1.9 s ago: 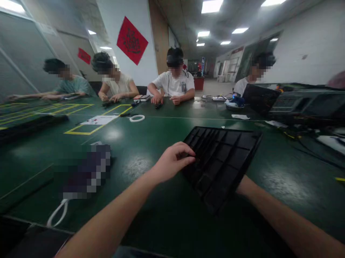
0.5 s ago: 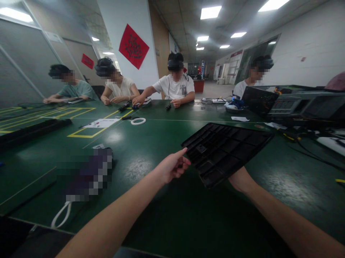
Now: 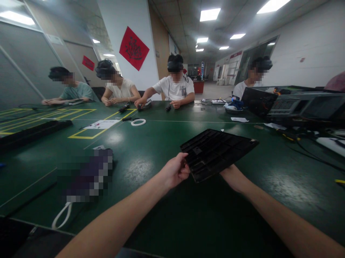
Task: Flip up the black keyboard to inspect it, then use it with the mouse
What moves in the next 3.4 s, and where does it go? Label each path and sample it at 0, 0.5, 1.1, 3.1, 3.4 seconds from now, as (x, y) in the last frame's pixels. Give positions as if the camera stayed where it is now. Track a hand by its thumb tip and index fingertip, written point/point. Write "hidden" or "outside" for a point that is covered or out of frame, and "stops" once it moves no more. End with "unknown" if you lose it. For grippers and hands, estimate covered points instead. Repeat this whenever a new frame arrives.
black ribbed keyboard-like panel: (216, 152) (148, 130) (137, 138) (145, 133) (176, 122)
small black mouse-like device: hidden (237, 139) (276, 151) (270, 150) (228, 147)
left hand: (188, 155)/(186, 161) (146, 140)/(146, 141) (137, 139)/(136, 143) (154, 132)/(149, 134) (173, 128)/(174, 133)
right hand: (210, 164)/(206, 161) (239, 142)/(241, 137) (272, 148)/(290, 149) (266, 150)/(275, 149) (228, 145)/(224, 144)

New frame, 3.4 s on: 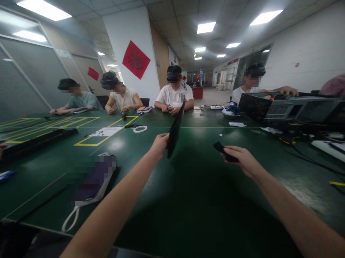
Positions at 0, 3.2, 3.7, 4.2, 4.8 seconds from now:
black ribbed keyboard-like panel: (176, 129) (216, 167) (217, 166) (209, 160) (142, 137)
small black mouse-like device: (225, 151) hidden hidden hidden (268, 154)
left hand: (173, 134)/(174, 139) (193, 158)/(191, 158) (198, 167)/(195, 162) (194, 163)/(190, 161) (147, 139)/(139, 140)

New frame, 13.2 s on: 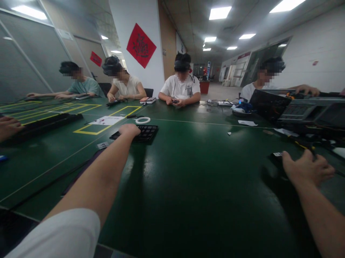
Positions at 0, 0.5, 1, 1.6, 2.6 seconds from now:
left hand: (142, 129)/(133, 130) (193, 156)/(190, 153) (175, 154)/(169, 151) (183, 156)/(182, 142) (158, 142)/(161, 142)
right hand: (286, 150)/(303, 153) (280, 152)/(297, 154) (279, 152)/(294, 155) (280, 151)/(295, 154) (279, 154)/(292, 156)

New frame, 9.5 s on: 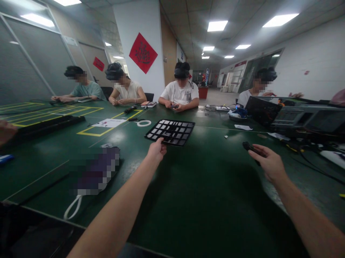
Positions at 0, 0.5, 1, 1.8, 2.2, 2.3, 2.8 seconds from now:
black ribbed keyboard-like panel: (170, 132) (144, 136) stops
small black mouse-like device: (252, 149) (262, 155) (271, 160) stops
left hand: (163, 138)/(161, 141) (145, 138)/(144, 141) (149, 142)/(147, 139) (152, 149)/(152, 145) (194, 159)/(189, 145) (197, 163)/(193, 149) (197, 164)/(193, 152)

